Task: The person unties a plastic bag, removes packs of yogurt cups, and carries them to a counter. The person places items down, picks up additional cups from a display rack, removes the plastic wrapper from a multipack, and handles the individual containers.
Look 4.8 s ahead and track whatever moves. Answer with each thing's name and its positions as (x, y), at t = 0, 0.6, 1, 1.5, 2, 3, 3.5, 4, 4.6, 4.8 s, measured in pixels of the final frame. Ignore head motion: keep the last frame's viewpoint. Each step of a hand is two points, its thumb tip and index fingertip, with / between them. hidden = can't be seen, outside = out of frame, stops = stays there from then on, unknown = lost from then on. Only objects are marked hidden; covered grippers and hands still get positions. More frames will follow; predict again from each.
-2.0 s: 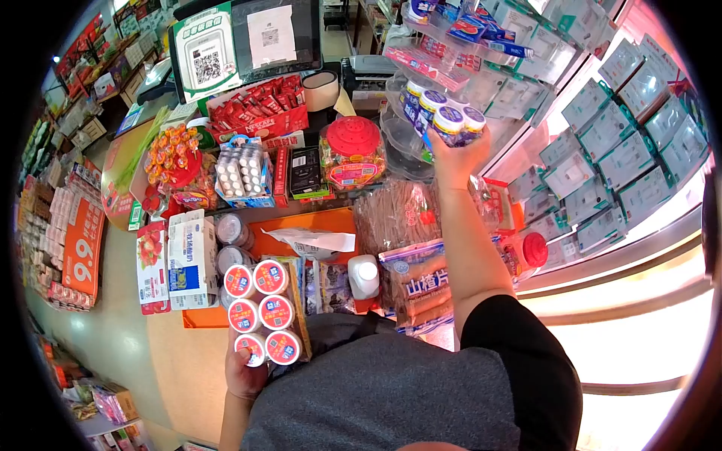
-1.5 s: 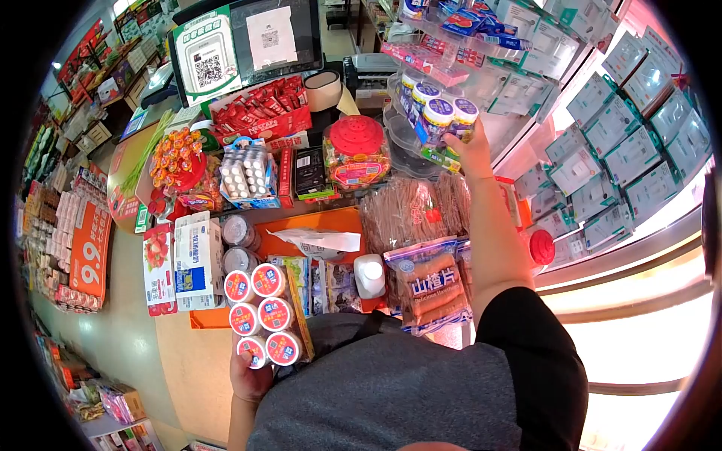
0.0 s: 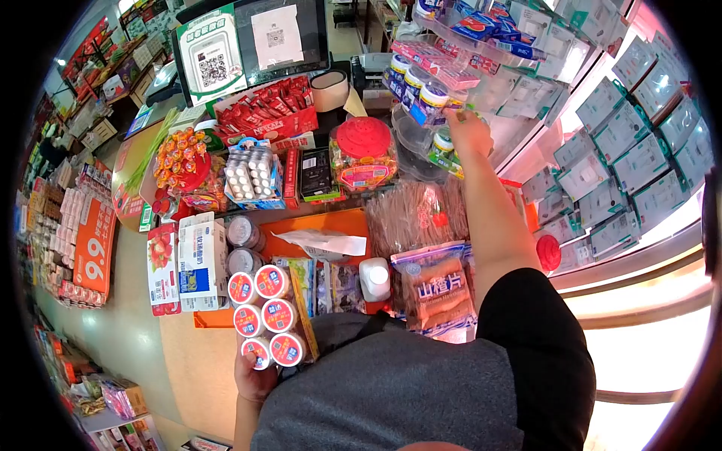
six-pack of red-lidded gum cups: (267, 316) (277, 293) (333, 252) (374, 223) (414, 172) (436, 168) (428, 172) (321, 282) (244, 337) (250, 352)
left hand: (249, 353)/(253, 315) (255, 334)/(259, 291) (320, 299)/(300, 243) (326, 325)/(309, 269) (261, 361)/(263, 339) (273, 351)/(280, 334) (277, 347)/(283, 331) (314, 306)/(326, 274) (220, 358)/(241, 329) (229, 374)/(246, 342)
right hand: (444, 112)/(460, 119) (395, 219)/(396, 206) (379, 300)/(355, 270) (424, 243)/(396, 237) (451, 177)/(436, 176) (466, 176)/(454, 174) (461, 183)/(445, 180) (366, 295)/(348, 268) (483, 114)/(476, 103) (474, 108)/(468, 99)

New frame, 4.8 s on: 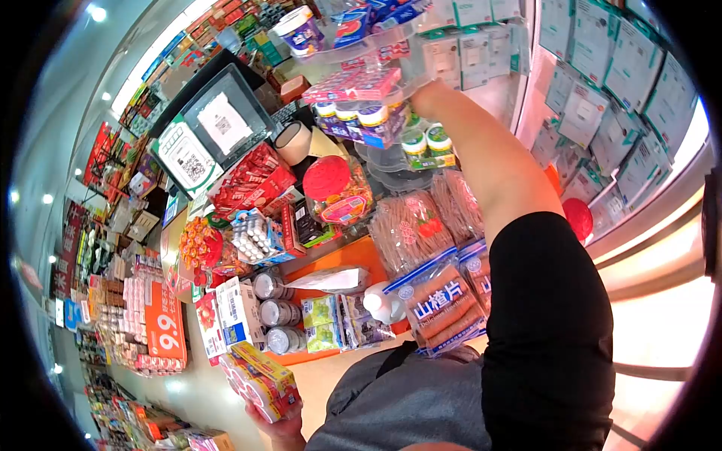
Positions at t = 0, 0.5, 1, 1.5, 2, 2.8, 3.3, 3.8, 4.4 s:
six-pack of red-lidded gum cups: (261, 382) (265, 398) (273, 395) (276, 394) (275, 395) (268, 369) (248, 357) (272, 376) (280, 364)
small green gum stick pack: hidden hidden hidden hidden (435, 85) (382, 77) stops
left hand: (243, 398)/(259, 375) (252, 420)/(264, 396) (257, 418)/(269, 395) (259, 416)/(273, 392) (258, 417)/(265, 391) (265, 386)/(270, 364) (229, 390)/(196, 335) (250, 390)/(271, 339) (268, 397)/(252, 332)
right hand: (418, 101)/(411, 94) (400, 88)/(402, 82) (401, 87)/(400, 81) (420, 107)/(419, 101) (449, 85)/(452, 81) (373, 134)/(377, 110) (304, 390)/(289, 307) (307, 418)/(296, 370) (323, 398)/(317, 374)

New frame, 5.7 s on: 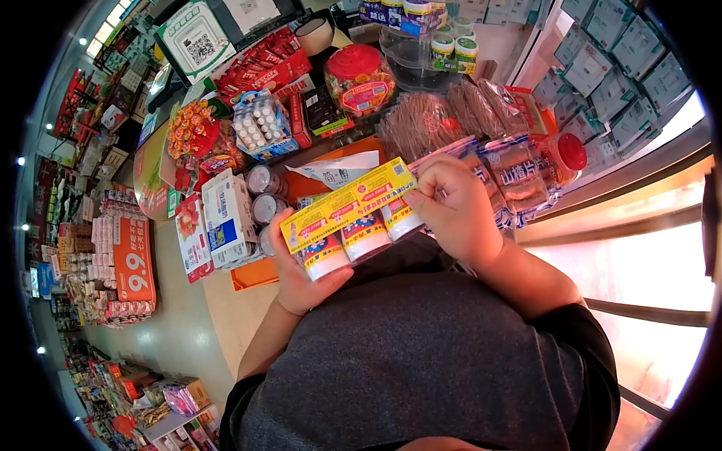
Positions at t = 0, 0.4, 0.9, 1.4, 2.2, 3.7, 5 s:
six-pack of red-lidded gum cups: (351, 219) (359, 222) (367, 228) (367, 239) (381, 246) (379, 248) (354, 247)
left hand: (349, 273)/(291, 210) (353, 272)/(297, 206) (359, 267)/(309, 210) (344, 271)/(330, 213) (398, 264)/(386, 205) (388, 255)/(374, 194) (354, 237)/(361, 193)
right hand: (406, 195)/(427, 196) (417, 194)/(430, 196) (413, 198)/(428, 194) (401, 212)/(415, 209) (421, 227)/(427, 225) (410, 210)/(413, 210) (412, 240)/(407, 231)

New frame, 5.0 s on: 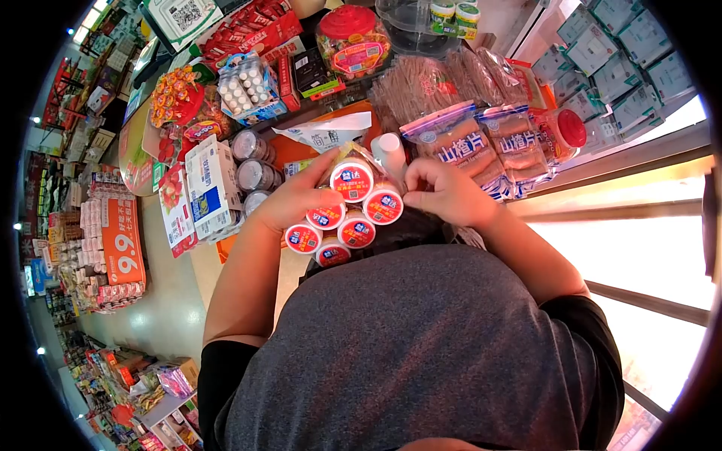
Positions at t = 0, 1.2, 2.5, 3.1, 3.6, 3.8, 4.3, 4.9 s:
six-pack of red-lidded gum cups: (344, 209) (344, 208) (358, 210) (374, 232) (379, 228) (377, 225) (376, 219) (368, 218)
clear plastic wrapper: hidden hidden (424, 172) (449, 221) (441, 201) (440, 212) (445, 204) (427, 190)
left hand: (343, 196)/(352, 152) (341, 190)/(355, 156) (368, 210)/(365, 161) (391, 228)/(391, 195) (386, 238)/(387, 185) (386, 230)/(382, 181) (392, 218)/(386, 169) (384, 214)/(395, 174)
right hand: (407, 202)/(402, 193) (414, 220)/(413, 215) (436, 138)/(444, 145) (396, 188)/(393, 182) (405, 170)/(409, 174) (398, 174)/(404, 175) (410, 183)/(426, 187) (426, 204)/(379, 188)

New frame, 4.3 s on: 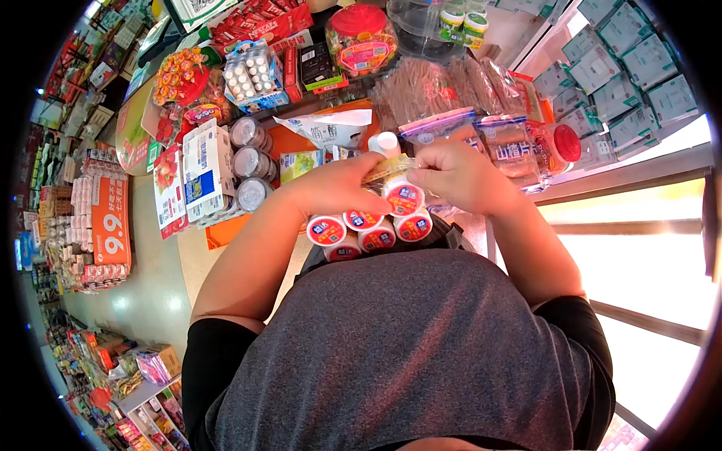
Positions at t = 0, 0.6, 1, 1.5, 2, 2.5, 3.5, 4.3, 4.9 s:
six-pack of red-lidded gum cups: (371, 212) (364, 211) (361, 209) (372, 220) (374, 225) (387, 222) (381, 220) (369, 210) (357, 207)
clear plastic wrapper: (440, 203) (424, 187) (401, 158) (404, 165) (401, 178) (440, 183) (436, 191) (430, 198) (426, 210)
left hand: (388, 212)/(384, 165) (379, 208)/(392, 170) (376, 197)/(394, 168) (387, 231)/(373, 178) (384, 229)/(374, 180) (385, 243)/(381, 182) (397, 211)/(387, 169) (385, 195)/(374, 171) (374, 186)/(378, 166)
right hand: (408, 179)/(423, 184) (422, 201)/(378, 180) (409, 212)/(397, 209) (409, 224)/(409, 219) (401, 213)/(397, 214) (401, 137)/(405, 135) (392, 163)/(389, 166) (414, 148)/(387, 142) (395, 190)/(383, 187)

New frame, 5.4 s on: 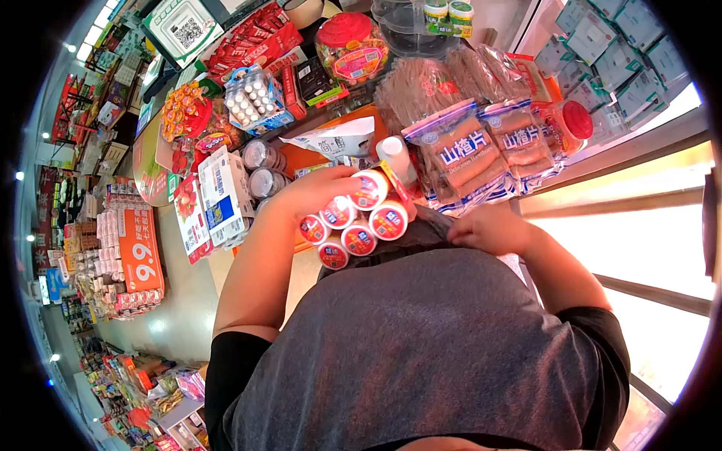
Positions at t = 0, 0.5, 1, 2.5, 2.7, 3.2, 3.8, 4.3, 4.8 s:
six-pack of red-lidded gum cups: (358, 216) (362, 214) (373, 219) (460, 64) (493, 22) outside outside outside outside
left hand: (360, 186)/(364, 179) (372, 189)/(377, 183) (395, 209)/(395, 186) (420, 63)/(420, 44) (471, 15)/(466, 3) outside (485, 12)/outside (467, 26)/outside (469, 24)/outside
right hand: (457, 240)/(456, 235) (382, 175)/(379, 170) (381, 191)/(384, 195) (518, 85)/(492, 98) (541, 44)/(519, 52) (539, 3)/(520, 12) outside/(519, 1) outside outside

